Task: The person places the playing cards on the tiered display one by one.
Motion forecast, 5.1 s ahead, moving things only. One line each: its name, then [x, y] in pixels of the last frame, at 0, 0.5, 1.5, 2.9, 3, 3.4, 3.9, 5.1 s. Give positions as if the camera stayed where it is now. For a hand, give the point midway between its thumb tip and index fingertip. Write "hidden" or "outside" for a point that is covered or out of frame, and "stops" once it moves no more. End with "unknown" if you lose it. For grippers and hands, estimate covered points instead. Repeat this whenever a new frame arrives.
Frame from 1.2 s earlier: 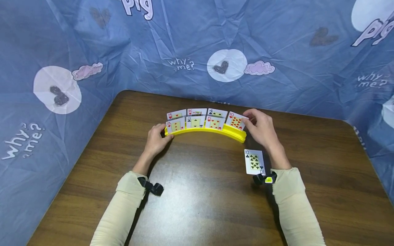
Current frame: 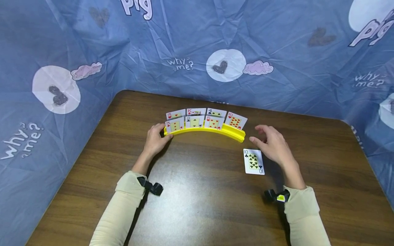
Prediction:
right hand: [249, 133] [249, 144] [246, 155] stops

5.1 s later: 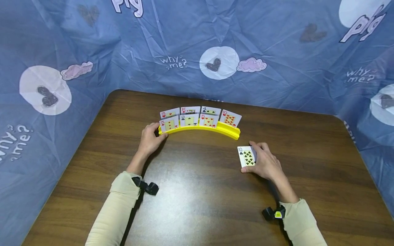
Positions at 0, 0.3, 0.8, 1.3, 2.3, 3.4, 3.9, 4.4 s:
ten of clubs playing card: [248, 159] [248, 159] [248, 159] [248, 158] [251, 159] [254, 140] [250, 131] [241, 125]
right hand: [241, 153] [242, 153] [241, 155] [240, 154] [243, 154] [256, 134] [252, 124] [244, 118]

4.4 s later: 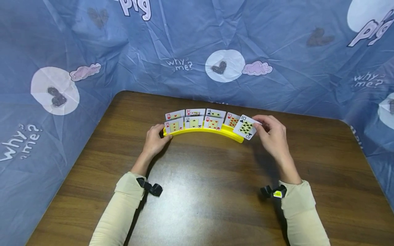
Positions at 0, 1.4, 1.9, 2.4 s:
ten of clubs playing card: [246, 128] [234, 128] stops
right hand: [249, 121] [236, 123] stops

